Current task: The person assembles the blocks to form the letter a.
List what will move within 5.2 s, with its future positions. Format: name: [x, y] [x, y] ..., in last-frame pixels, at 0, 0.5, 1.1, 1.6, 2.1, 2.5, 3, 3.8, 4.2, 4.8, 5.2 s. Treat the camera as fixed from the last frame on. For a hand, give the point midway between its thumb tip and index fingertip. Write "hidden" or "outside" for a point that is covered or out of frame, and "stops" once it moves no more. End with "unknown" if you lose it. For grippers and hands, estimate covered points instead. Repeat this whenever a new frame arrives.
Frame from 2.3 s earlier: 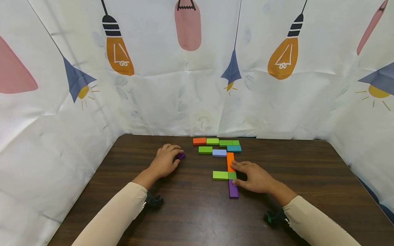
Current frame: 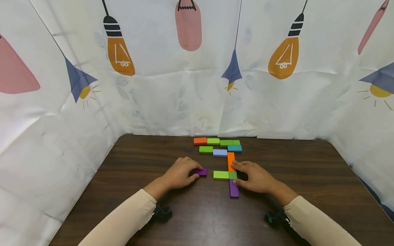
left hand: [195, 174] [198, 176] [200, 177] [202, 177] [201, 177] [202, 176] [197, 162] [193, 149] [192, 148] [191, 149] [188, 149]

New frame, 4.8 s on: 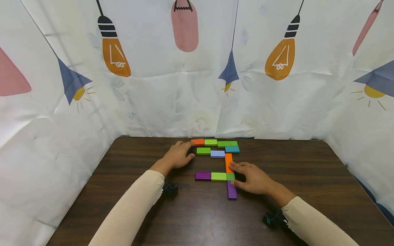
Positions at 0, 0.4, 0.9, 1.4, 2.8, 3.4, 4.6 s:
red-orange block: [198, 142] [194, 144] [189, 147] [187, 151] [185, 160] [184, 169] [190, 182]
left hand: [189, 150] [185, 151] [180, 151] [176, 156] [177, 163] [179, 172] [184, 186]

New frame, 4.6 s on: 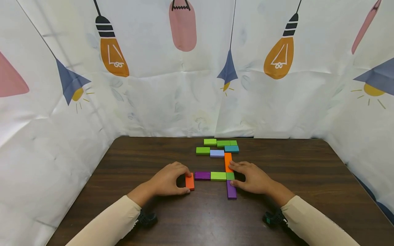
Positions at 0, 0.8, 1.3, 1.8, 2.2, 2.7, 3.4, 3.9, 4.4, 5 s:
lime green block: [210, 141] [210, 141] [210, 141] [210, 141] [210, 141] [210, 141] [209, 142] [200, 142] [190, 143] [184, 147]
left hand: [184, 186] [185, 187] [186, 179] [194, 158] [200, 154] [203, 152] [205, 151] [196, 147] [185, 147] [176, 152]

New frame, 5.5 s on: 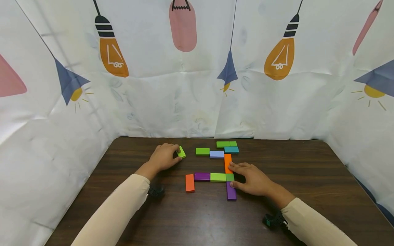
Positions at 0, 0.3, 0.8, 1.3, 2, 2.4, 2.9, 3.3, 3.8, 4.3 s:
lime green block: [181, 152] [182, 158] [186, 166] [188, 175] [195, 190] [196, 197] [194, 202] stops
left hand: [174, 157] [175, 162] [177, 171] [179, 181] [186, 198] [187, 205] [187, 210] [186, 209] [187, 208] [187, 203]

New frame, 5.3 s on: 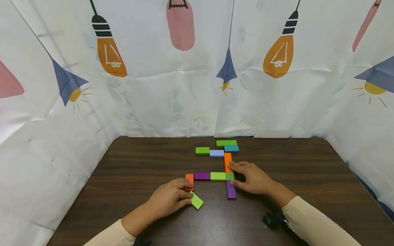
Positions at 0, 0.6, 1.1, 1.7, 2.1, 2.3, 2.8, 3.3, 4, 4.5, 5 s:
teal block: [231, 148] [231, 148] [231, 148] [231, 148] [231, 148] [230, 149] [237, 149] [244, 148] [248, 156] [240, 163] [231, 172]

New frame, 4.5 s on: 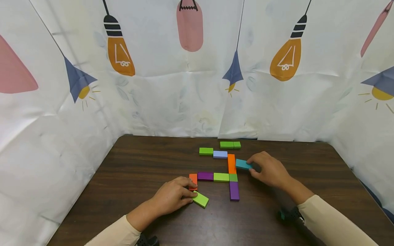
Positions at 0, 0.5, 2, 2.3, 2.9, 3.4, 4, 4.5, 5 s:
teal block: [244, 165] [235, 173] [218, 199] [218, 201] stops
right hand: [244, 169] [236, 178] [218, 203] [218, 205] [218, 207] [217, 208] [217, 208] [219, 198] [230, 159]

